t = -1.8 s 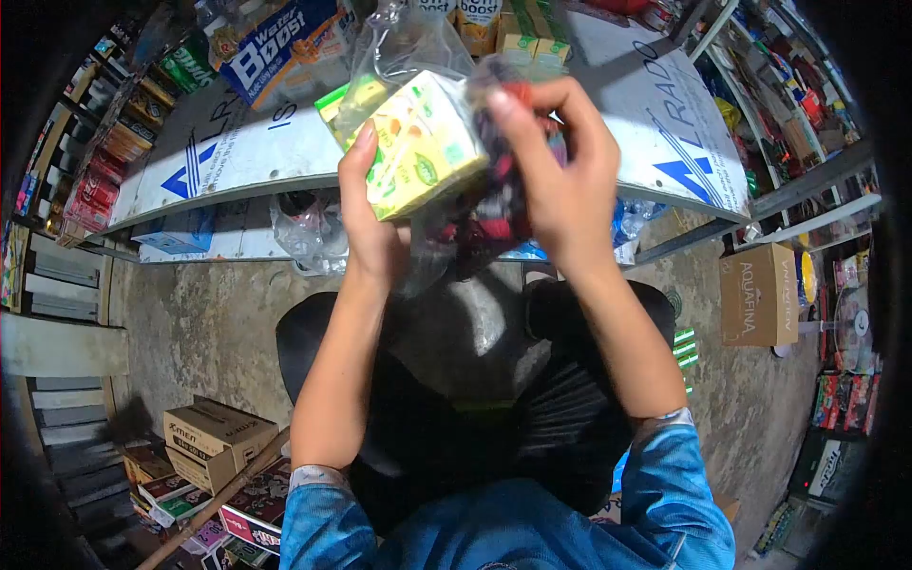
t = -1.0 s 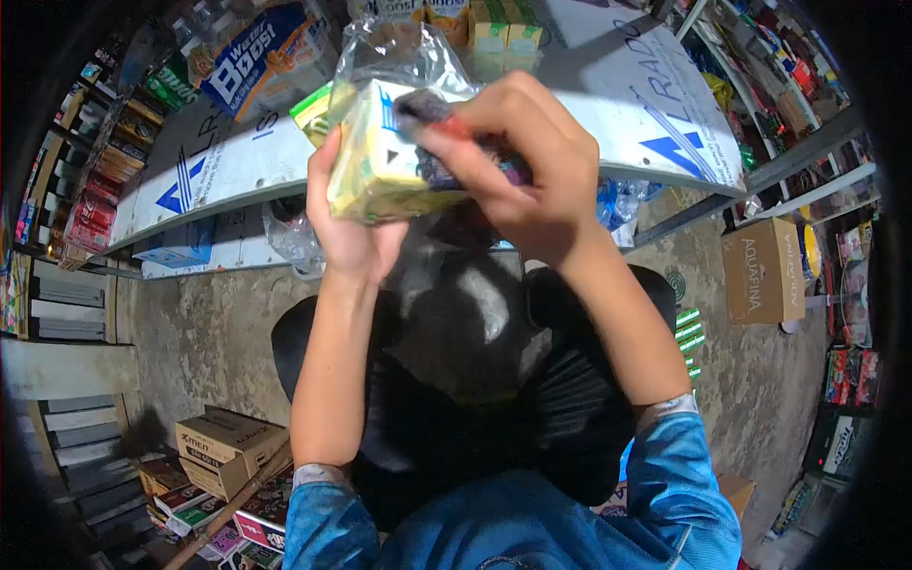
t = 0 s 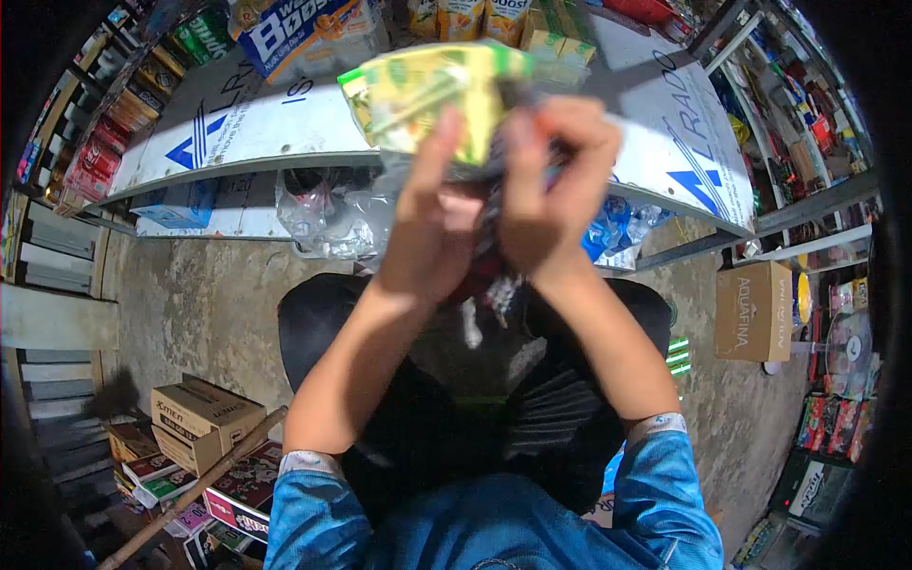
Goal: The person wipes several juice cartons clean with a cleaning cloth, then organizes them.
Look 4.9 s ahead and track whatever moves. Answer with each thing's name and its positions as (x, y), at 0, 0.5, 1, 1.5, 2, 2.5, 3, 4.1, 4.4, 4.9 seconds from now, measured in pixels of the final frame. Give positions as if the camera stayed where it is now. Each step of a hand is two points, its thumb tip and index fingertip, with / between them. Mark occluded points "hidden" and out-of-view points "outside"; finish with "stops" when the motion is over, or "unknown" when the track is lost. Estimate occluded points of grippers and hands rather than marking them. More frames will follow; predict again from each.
multicolored woven cleaning cloth: (506, 199) (575, 134) (630, 138) (643, 150) (661, 140) (567, 134) (577, 61) (578, 142) (575, 140) (593, 122)
yellow-green juice carton in loose plastic wrap: (442, 100) (264, 49) (338, 77) (330, 73) stops
yellow-green juice carton multipack: (560, 40) (560, 40) (560, 40) (557, 19) (570, 88) (524, 80) (512, 64) (552, 72) (552, 73) (545, 65)
left hand: (457, 114)/(496, 109) (256, 45)/(239, 40) (392, 31)/outside (588, 61)/(495, 29) (593, 97)/(526, 68) (510, 92)/(494, 42) (501, 107)/(496, 59) (559, 122)/(520, 49) (553, 109)/(508, 45) (564, 112)/(505, 40)
right hand: (525, 113)/(546, 105) (633, 53)/(638, 56) (697, 74)/(686, 72) (718, 107)/(701, 93) (724, 98)/(716, 72) (563, 94)/(583, 61) (539, 64)/(542, 63) (613, 60)/(593, 80) (608, 65)/(579, 71) (620, 48)/(603, 43)

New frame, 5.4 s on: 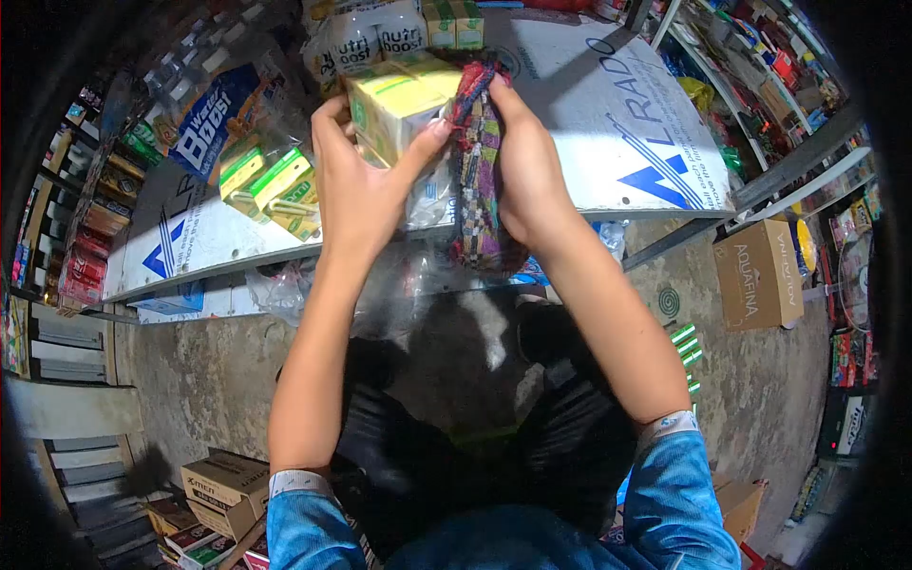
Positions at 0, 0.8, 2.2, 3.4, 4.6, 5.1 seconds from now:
multicolored woven cleaning cloth: (480, 164) (481, 174) (489, 177) (456, 182) (440, 234) (525, 159)
yellow-green juice carton multipack: (403, 107) (413, 122) (419, 107) (405, 102) (374, 130) (412, 125)
left hand: (446, 135)/(355, 100) (442, 174)/(366, 73) (434, 126)/(414, 49) (385, 97)/(427, 71) (366, 172)/(253, 129) (426, 156)/(319, 102)
right hand: (497, 76)/(457, 76) (493, 87)/(450, 98) (543, 95)/(499, 81) (484, 89)/(440, 86) (476, 55)/(418, 67) (562, 40)/(535, 27)

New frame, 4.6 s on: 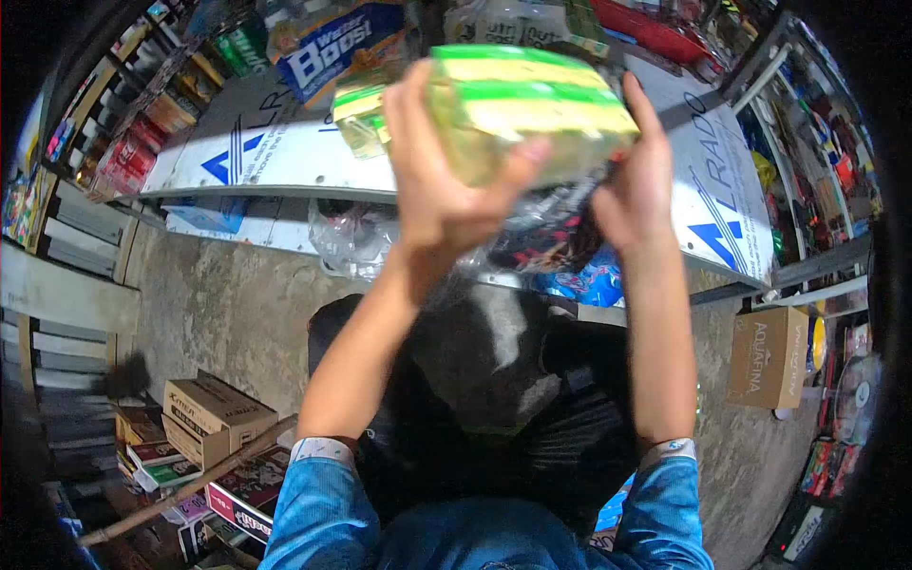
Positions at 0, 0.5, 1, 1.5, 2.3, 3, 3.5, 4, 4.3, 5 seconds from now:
multicolored woven cleaning cloth: (553, 221) (628, 183) (584, 254) (563, 246) (645, 100) (722, 164) (728, 166) (733, 169) (740, 167) (640, 122)
yellow-green juice carton multipack: (524, 111) (548, 121) hidden hidden (477, 104) stops
yellow-green juice carton multipack: (584, 26) hidden hidden hidden hidden (581, 15) (604, 21) (649, 92) (710, 169) (636, 165)
left hand: (536, 144)/(435, 62) (569, 151)/(494, 67) (509, 152)/(491, 81) (468, 176)/(459, 125) (630, 72)/(638, 85) (587, 57)/(572, 23) (610, 48)/(591, 17) (627, 141)/(595, 86) (665, 212)/(655, 137) (639, 205)/(581, 124)
right hand: (632, 86)/(578, 74) (691, 99)/(669, 78) (534, 165)/(553, 98) (511, 147)/(571, 111) (622, 158)/(670, 86) (751, 159)/(740, 145) (753, 166)/(740, 149) (760, 171)/(741, 151) (764, 171)/(756, 157) (636, 168)/(648, 143)

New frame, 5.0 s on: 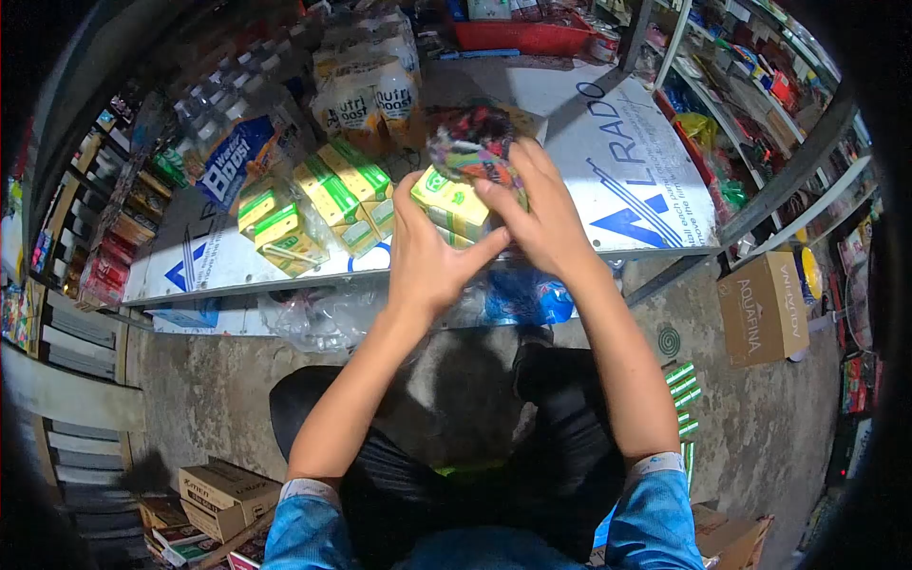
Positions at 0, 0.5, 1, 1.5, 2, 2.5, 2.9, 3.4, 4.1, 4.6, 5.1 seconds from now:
multicolored woven cleaning cloth: (477, 147) (531, 140) (467, 130) (482, 151) (532, 147) (426, 166) (421, 196) (520, 152) (526, 172) (513, 141) (542, 139)
yellow-green juice carton multipack: (463, 197) (465, 191) (438, 206) (434, 197) (455, 181) (442, 194) (431, 180) (432, 197) (472, 188) (453, 167) (458, 197)
left hand: (499, 229)/(421, 173) (478, 236)/(420, 168) (437, 247)/(416, 175) (425, 245)/(402, 172) (415, 246)/(392, 174) (423, 244)/(395, 172) (413, 246)/(377, 173) (403, 249)/(386, 185) (483, 247)/(455, 177) (483, 222)/(406, 149) (467, 225)/(406, 163)
right hand: (480, 195)/(498, 162) (528, 157)/(538, 130) (476, 159)/(471, 151) (476, 159)/(469, 147) (504, 129)/(500, 123) (455, 186)/(438, 169) (454, 197)/(436, 176) (503, 157)/(496, 149) (543, 142)/(541, 130) (496, 128)/(498, 122) (534, 105)/(537, 99)

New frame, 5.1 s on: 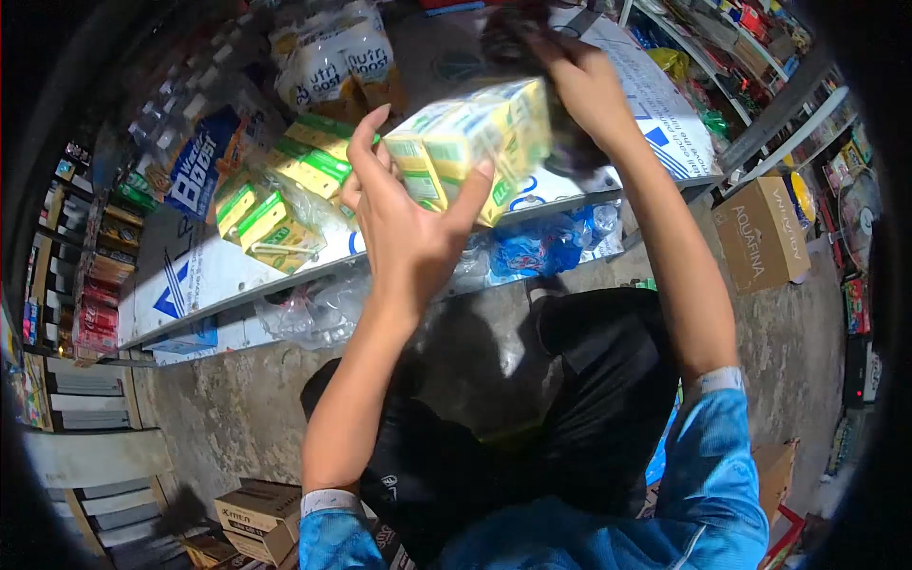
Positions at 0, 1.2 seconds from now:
multicolored woven cleaning cloth: (542, 78) (546, 116)
left hand: (485, 177)/(402, 119) (479, 215)/(436, 134)
right hand: (530, 43)/(528, 40) (548, 112)/(538, 92)

